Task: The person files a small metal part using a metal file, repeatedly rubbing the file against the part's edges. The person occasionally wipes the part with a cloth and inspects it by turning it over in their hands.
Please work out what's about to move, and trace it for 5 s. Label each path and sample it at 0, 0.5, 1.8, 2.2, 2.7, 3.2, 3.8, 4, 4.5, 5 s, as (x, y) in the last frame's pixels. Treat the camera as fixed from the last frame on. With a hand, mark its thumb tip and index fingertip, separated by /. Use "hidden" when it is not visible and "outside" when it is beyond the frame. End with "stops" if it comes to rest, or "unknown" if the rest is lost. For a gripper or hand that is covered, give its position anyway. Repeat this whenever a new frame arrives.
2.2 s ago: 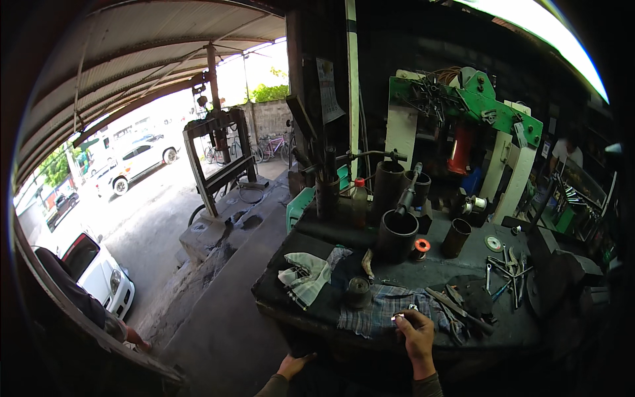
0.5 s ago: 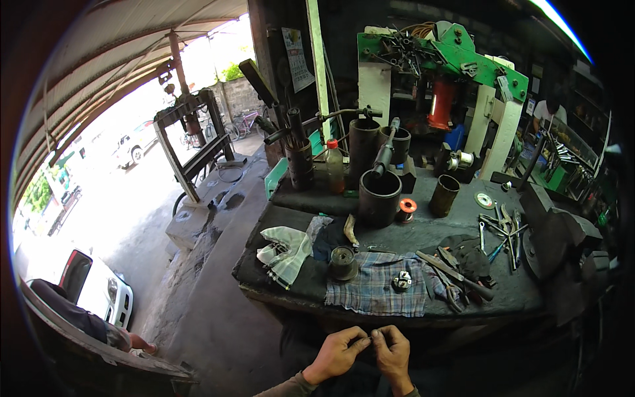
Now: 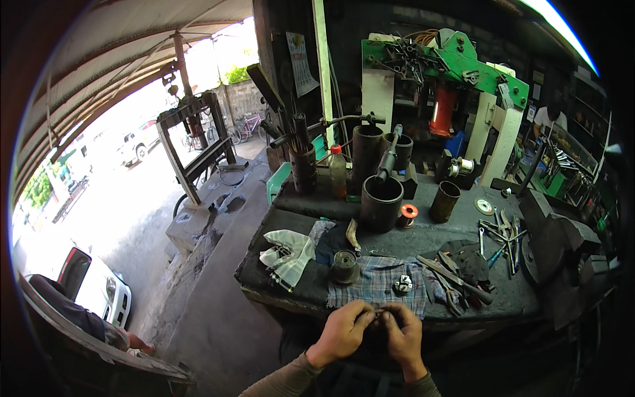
small metal contact part: (378, 315) (376, 275) (375, 278) stops
left hand: (372, 312)/(371, 313) (370, 274)/(370, 278) stops
right hand: (384, 313)/(381, 308) (380, 273)/(380, 272) stops

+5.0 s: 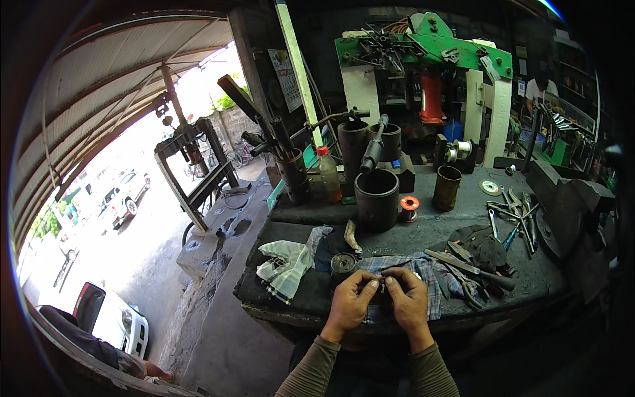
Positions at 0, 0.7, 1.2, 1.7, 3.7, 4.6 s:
left hand: (376, 282)/(378, 282) (375, 281)/(377, 282) (376, 282)/(379, 282) (377, 282)/(379, 282) (325, 362)/(330, 361) outside/(345, 391)

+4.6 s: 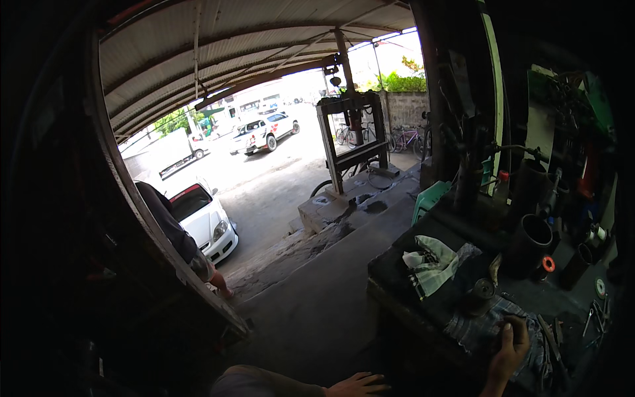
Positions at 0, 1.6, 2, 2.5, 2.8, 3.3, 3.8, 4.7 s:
small metal contact part: (501, 326) (508, 335) (504, 343) (504, 342) (497, 351) (491, 352) stops
flat metal file: (553, 349) (553, 349) (553, 349) (560, 333) (496, 378) (483, 381) (483, 375) (487, 365)
left hand: outside (509, 338)/(514, 331) (500, 345)/(508, 337) (501, 349)/(507, 340) (493, 356)/(501, 347) (485, 359)/(495, 347) (484, 352)/(492, 341) (482, 353)/(487, 348)
right hand: (509, 324)/(505, 320) (566, 349)/(562, 347) (550, 348)/(555, 341) (557, 348)/(563, 340) (486, 392)/(506, 375) (474, 389)/(494, 374) (470, 386)/(492, 368) (473, 381)/(496, 360)

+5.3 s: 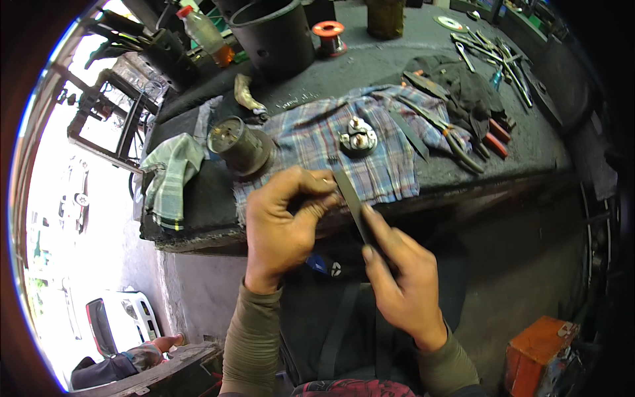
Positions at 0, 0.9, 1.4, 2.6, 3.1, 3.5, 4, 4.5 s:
flat metal file: (363, 224) (348, 203) (366, 236) (354, 217) (352, 210) (376, 231) (349, 221) (348, 208)
right hand: (366, 251)/(365, 203) (357, 238)/(356, 189) (365, 259)/(367, 209) (359, 243)/(361, 194) (355, 245)/(360, 194) (371, 263)/(382, 218) (348, 245)/(356, 199) (346, 240)/(356, 191)

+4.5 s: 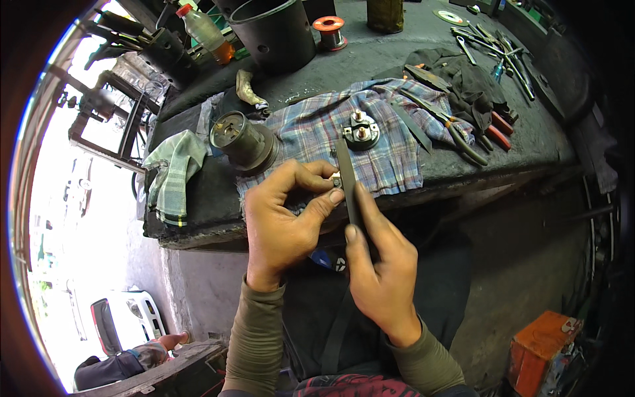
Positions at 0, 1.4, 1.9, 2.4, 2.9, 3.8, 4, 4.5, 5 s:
flat metal file: (353, 202) (353, 208) (360, 226) (382, 245) (348, 191) (359, 211) (359, 200) (388, 235) (377, 239)
right hand: (352, 235)/(362, 185) (356, 238)/(363, 189) (361, 245)/(368, 197) (374, 278)/(384, 234) (351, 221)/(355, 172) (367, 233)/(362, 186) (370, 231)/(363, 184) (391, 264)/(393, 219) (376, 246)/(372, 200)

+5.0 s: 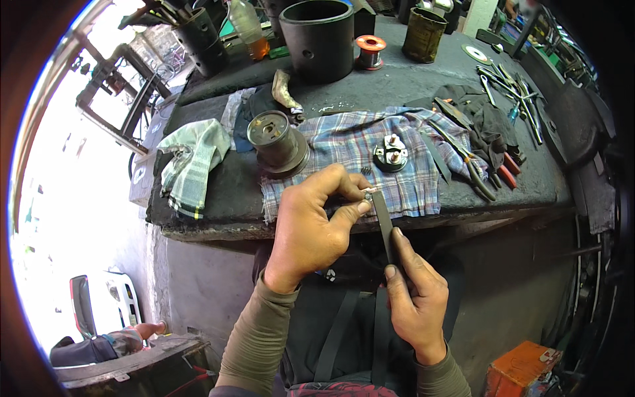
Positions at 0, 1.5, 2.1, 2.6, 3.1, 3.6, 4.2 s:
flat metal file: (391, 248) (397, 255) (381, 201) (396, 226) (396, 237) (374, 193) (394, 238)
right hand: (388, 255)/(390, 212) (400, 274)/(403, 231) (385, 226)/(387, 182) (399, 250)/(403, 205) (394, 252)/(396, 204) (382, 229)/(382, 185) (390, 256)/(395, 211)

